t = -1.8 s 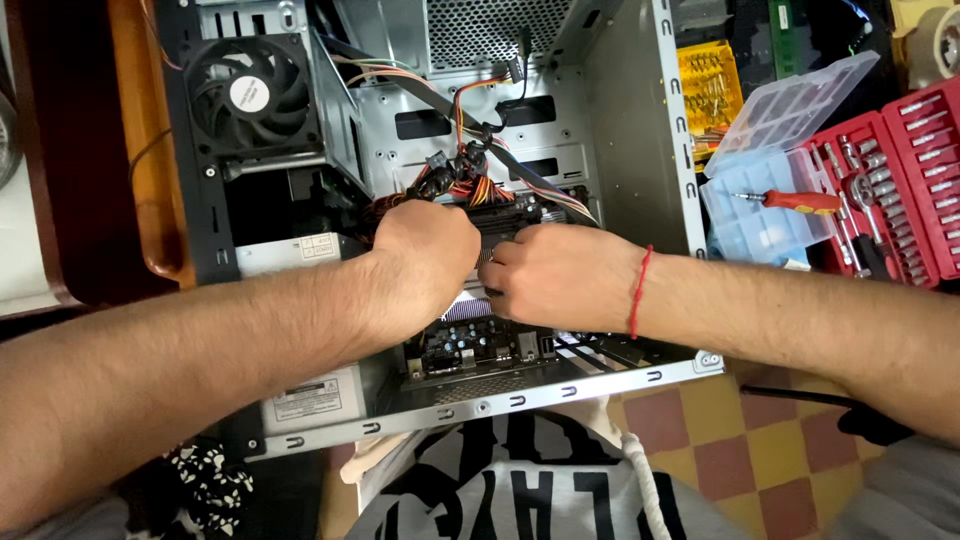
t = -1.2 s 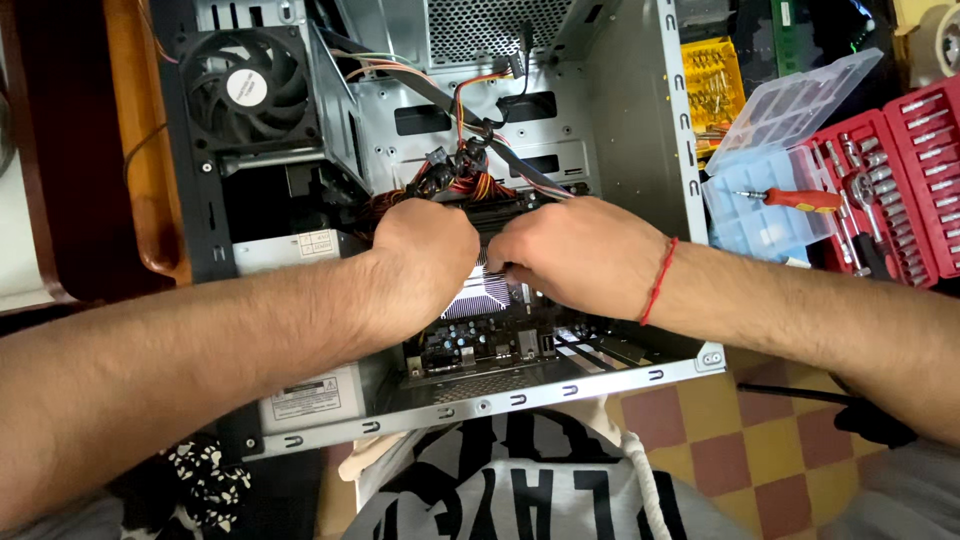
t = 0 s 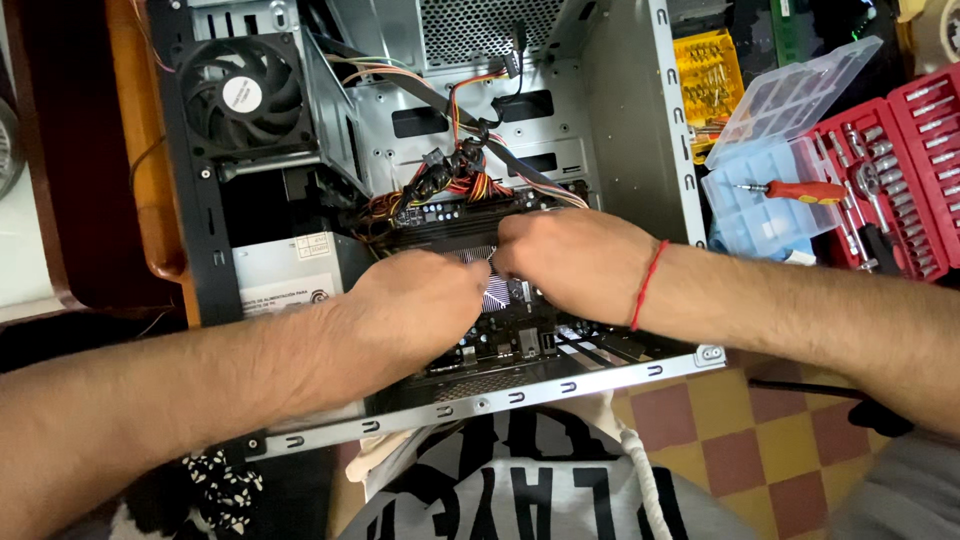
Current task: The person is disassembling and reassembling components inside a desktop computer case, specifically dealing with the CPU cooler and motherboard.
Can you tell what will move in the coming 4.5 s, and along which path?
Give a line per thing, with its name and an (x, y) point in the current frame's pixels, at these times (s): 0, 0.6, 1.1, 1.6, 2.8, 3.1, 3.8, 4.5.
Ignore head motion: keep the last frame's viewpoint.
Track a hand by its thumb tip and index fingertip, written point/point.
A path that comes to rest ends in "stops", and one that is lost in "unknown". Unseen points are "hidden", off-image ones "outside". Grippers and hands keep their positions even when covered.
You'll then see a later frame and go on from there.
left hand: (451, 302)/(446, 315) (460, 310)/(493, 283) (477, 310)/(472, 300) (476, 313)/(477, 294) (462, 308)/(485, 286) (462, 309)/(491, 287) (440, 280)/(437, 291) (471, 299)/(484, 288)
right hand: (528, 265)/(523, 283) (526, 262)/(513, 259) (530, 265)/(532, 261) (524, 256)/(523, 247) (533, 261)/(533, 267) (530, 261)/(529, 263) (525, 265)/(522, 258) (531, 262)/(528, 265)

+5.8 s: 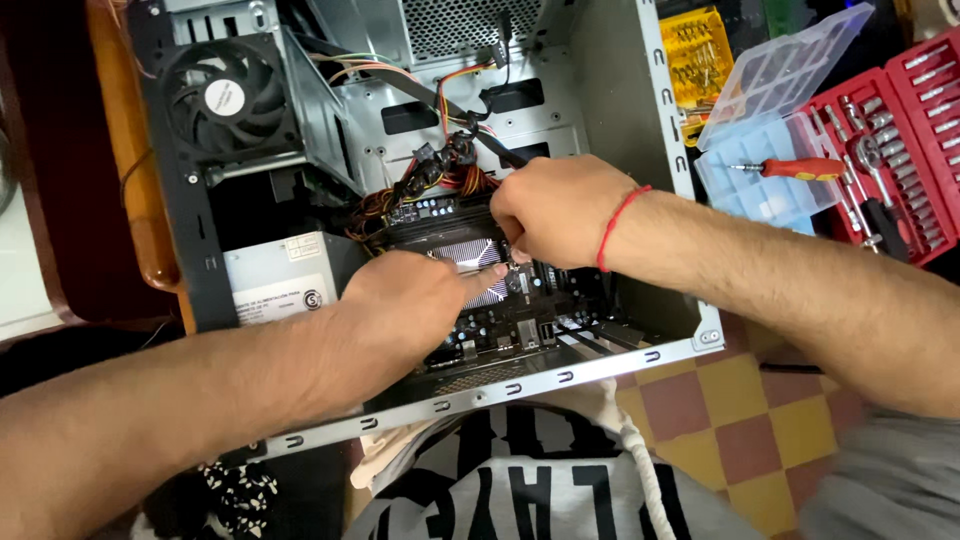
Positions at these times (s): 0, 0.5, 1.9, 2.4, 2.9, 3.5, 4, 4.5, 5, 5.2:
left hand: (423, 309)/(488, 271) (416, 315)/(490, 270) (418, 307)/(490, 273) (421, 309)/(491, 270) (436, 302)/(458, 291) (426, 302)/(491, 274) (436, 274)/(444, 283) (423, 280)/(420, 294) (428, 272)/(424, 291) (424, 268)/(417, 292)
right hand: (521, 253)/(526, 249) (519, 254)/(525, 250) (511, 256)/(524, 257) (516, 250)/(519, 247) (530, 270)/(519, 276) (529, 267)/(534, 273) (515, 268)/(500, 257) (518, 258)/(519, 272) (526, 249)/(537, 271) (526, 246)/(538, 270)

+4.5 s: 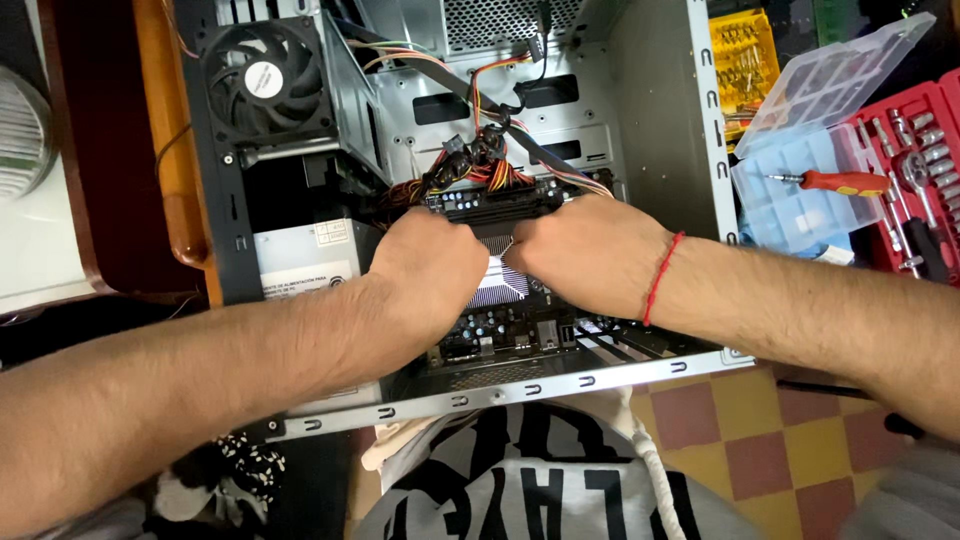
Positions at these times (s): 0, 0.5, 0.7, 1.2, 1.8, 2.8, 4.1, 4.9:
left hand: (446, 274)/(441, 287) (452, 266)/(446, 284) (448, 262)/(440, 285) (465, 276)/(472, 244) (479, 271)/(482, 266) (489, 295)/(492, 289) (477, 299)/(481, 295) (475, 296)/(508, 276)
right hand: (545, 257)/(544, 271) (553, 249)/(563, 272) (553, 245)/(565, 271) (548, 247)/(563, 272) (560, 260)/(564, 272) (549, 269)/(557, 268) (549, 238)/(553, 250) (550, 271)/(554, 263)

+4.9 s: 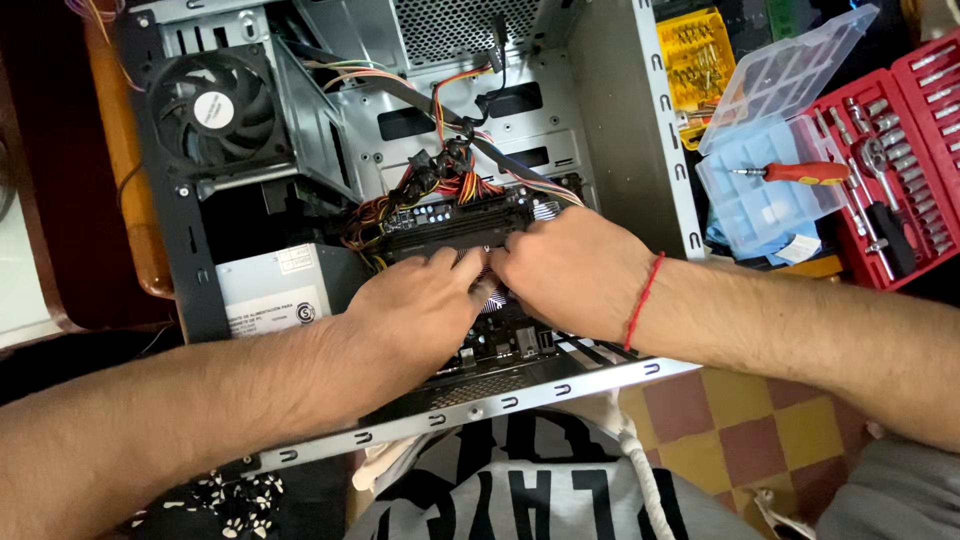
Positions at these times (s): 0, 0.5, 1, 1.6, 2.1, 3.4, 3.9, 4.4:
left hand: (450, 308)/(482, 285) (442, 317)/(467, 296) (426, 324)/(483, 283) (427, 316)/(481, 280) (430, 319)/(466, 294) (440, 315)/(455, 299) (437, 317)/(445, 313) (439, 320)/(442, 317)
right hand: (523, 278)/(526, 270) (517, 269)/(529, 279) (518, 253)/(531, 263) (523, 242)/(531, 251) (516, 283)/(511, 283) (514, 298)/(514, 269) (518, 270)/(520, 276) (519, 266)/(516, 277)

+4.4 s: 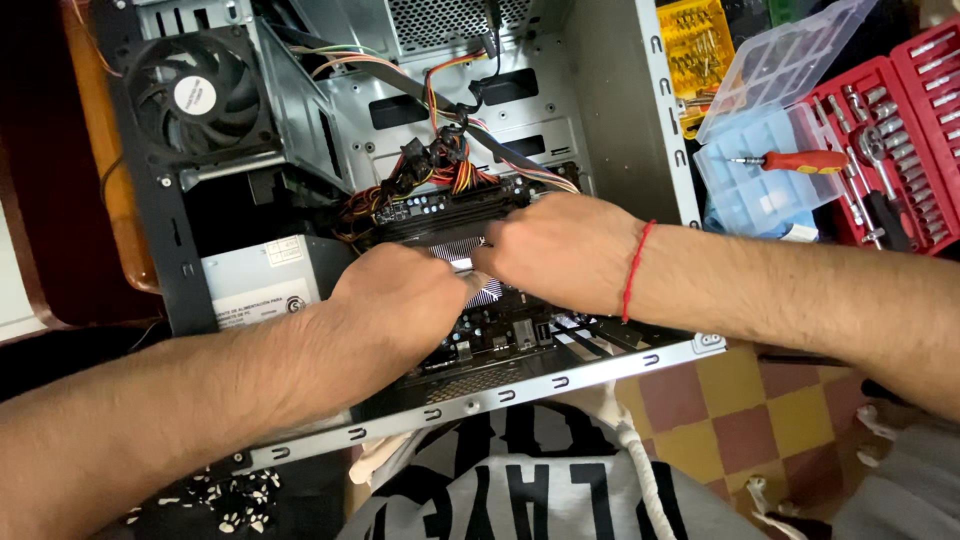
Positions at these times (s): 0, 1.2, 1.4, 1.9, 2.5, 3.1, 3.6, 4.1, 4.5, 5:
left hand: (437, 313)/(440, 310) (457, 312)/(443, 311) (458, 314)/(446, 307) (444, 308)/(442, 301) (437, 302)/(460, 284) (433, 300)/(475, 275) (441, 296)/(480, 276) (434, 287)/(446, 290) (448, 303)/(428, 317) (429, 281)/(435, 287)
right hand: (518, 256)/(515, 268) (530, 285)/(525, 258) (519, 278)/(530, 259) (532, 255)/(542, 261) (516, 248)/(523, 249) (510, 243)/(516, 247) (508, 236)/(514, 243) (513, 236)/(515, 222) (524, 243)/(528, 228) (515, 269)/(521, 262)

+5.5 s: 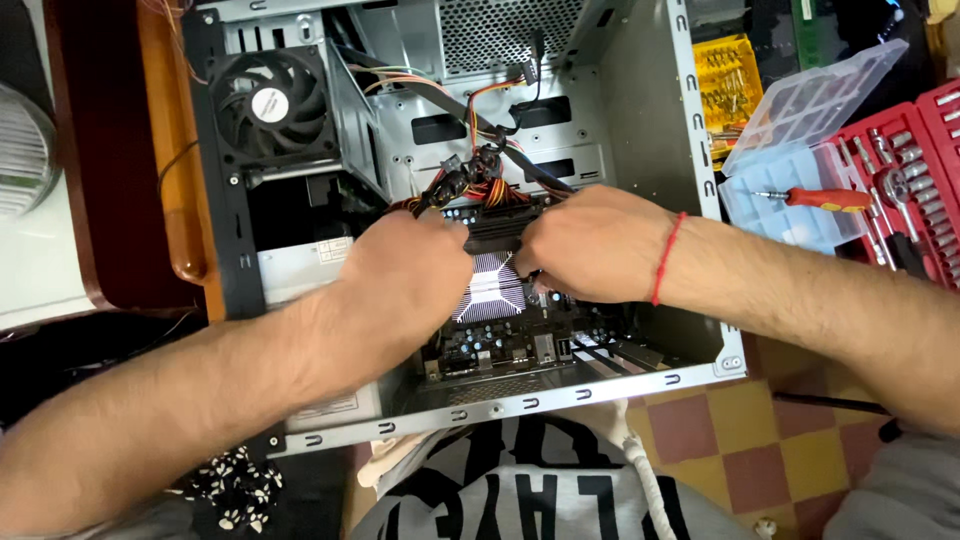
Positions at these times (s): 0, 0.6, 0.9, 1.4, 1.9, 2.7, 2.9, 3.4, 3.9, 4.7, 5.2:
black CPU cooler fan: (270, 106) (270, 106) (270, 106) (267, 109) (467, 241) (516, 277) (510, 276) (500, 266) (504, 259) (482, 250) (501, 225)
left hand: (444, 279)/(442, 288) (446, 286)/(466, 309) (227, 195)/(245, 108) (293, 175)/outside (468, 317)/(478, 177) (407, 260)/(446, 206) (408, 228)/(405, 250) (399, 197)/(407, 229) (386, 182)/(419, 200) (378, 200)/(427, 194) (442, 271)/(462, 245)
right hand: (537, 283)/(544, 281) (539, 308)/(546, 297) (608, 360)/(570, 324) (606, 357)/(566, 313) (603, 321)/(575, 235) (531, 325)/(509, 226) (530, 321)/(498, 234) (530, 305)/(496, 226) (534, 310)/(491, 218) (520, 281)/(465, 220) (519, 252)/(485, 192)

